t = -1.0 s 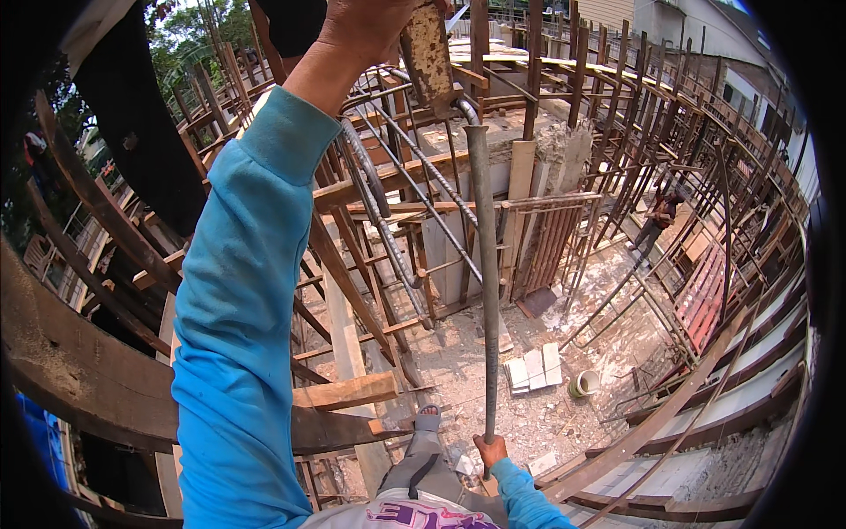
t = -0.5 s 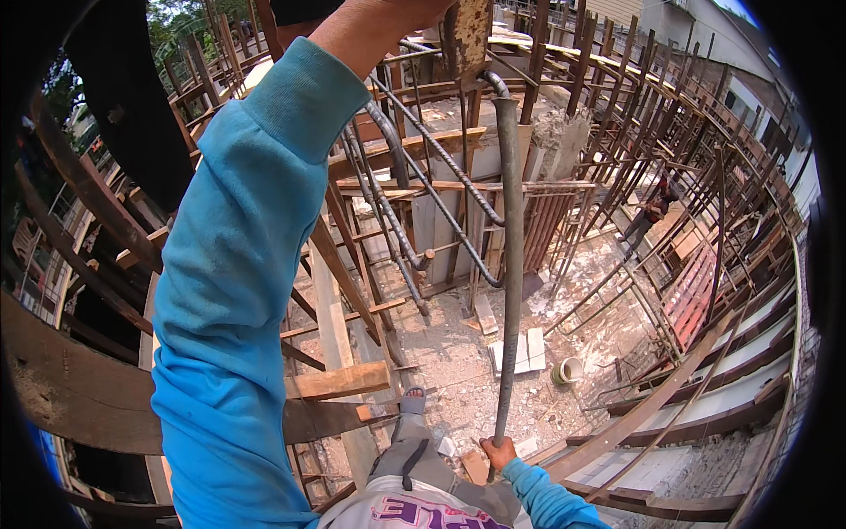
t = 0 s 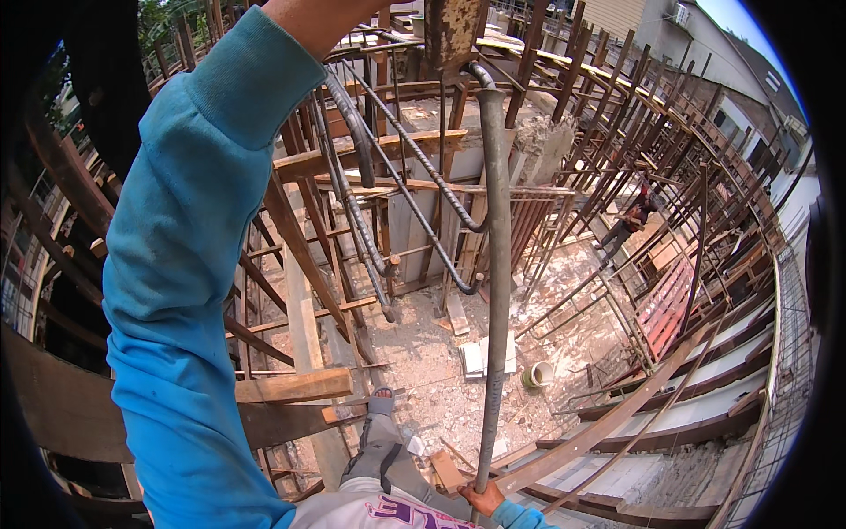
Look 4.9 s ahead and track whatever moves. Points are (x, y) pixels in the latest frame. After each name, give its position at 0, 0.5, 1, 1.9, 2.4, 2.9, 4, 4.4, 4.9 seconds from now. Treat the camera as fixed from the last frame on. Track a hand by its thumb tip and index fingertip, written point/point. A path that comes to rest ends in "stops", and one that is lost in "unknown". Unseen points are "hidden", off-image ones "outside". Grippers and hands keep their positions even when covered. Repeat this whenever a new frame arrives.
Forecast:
long grey metal pipe: (500, 284) (469, 298) (374, 310) (384, 330) (407, 306) (436, 315) (469, 416) (441, 311) (476, 309)
rusty yellow steel bending bar: (453, 24) (429, 20) outside stops
right hand: (461, 487)/(466, 495) (484, 504)/(487, 507) (458, 477)/(459, 481) (500, 521)/(499, 527) (496, 522)/(496, 517) outside (512, 528)/(529, 507) (520, 505)/(510, 506) (525, 493)/(513, 498)

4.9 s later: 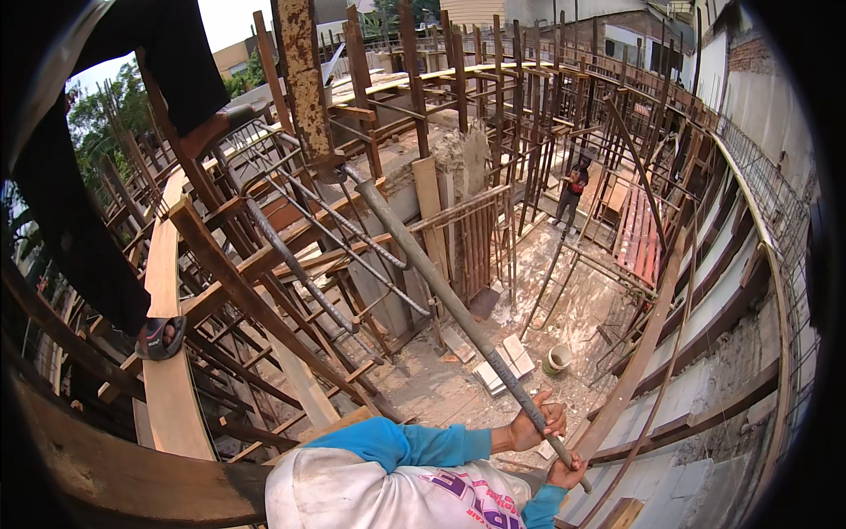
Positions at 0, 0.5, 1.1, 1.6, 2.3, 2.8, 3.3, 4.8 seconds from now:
long grey metal pipe: (465, 321) (486, 314) (492, 314) (488, 313) (487, 313) (483, 311) (482, 315) (435, 359)
rusty yellow steel bending bar: (304, 73) (304, 73) (304, 73) (304, 73) (304, 73) (304, 73) (304, 73) (295, 54)
left hand: (554, 393)/(546, 422) (557, 381)/(550, 410) (558, 378)/(550, 408) (557, 379)/(547, 409) (553, 377)/(545, 407) (551, 377)/(542, 406) (535, 366)/(534, 397) (356, 163)/(342, 159)

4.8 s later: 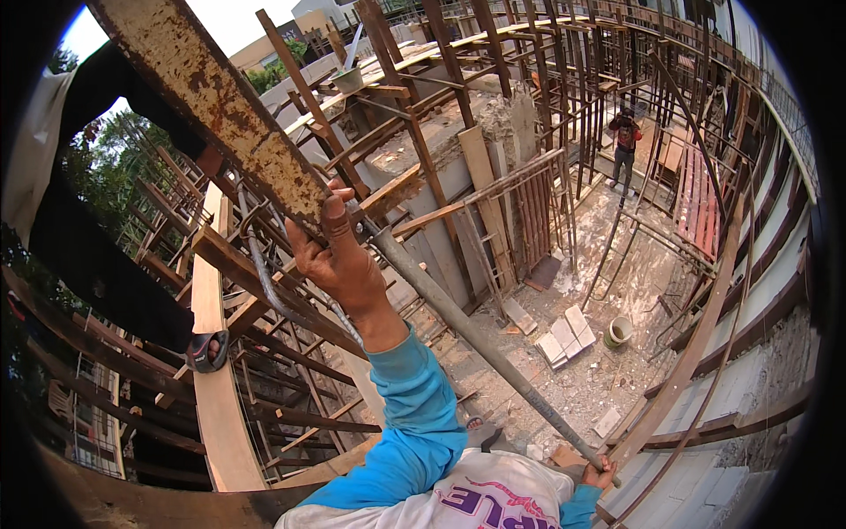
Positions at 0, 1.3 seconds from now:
left hand: (337, 196)/(328, 187) (316, 167)/(315, 161)
right hand: (618, 460)/(610, 470) (634, 471)/(624, 481)

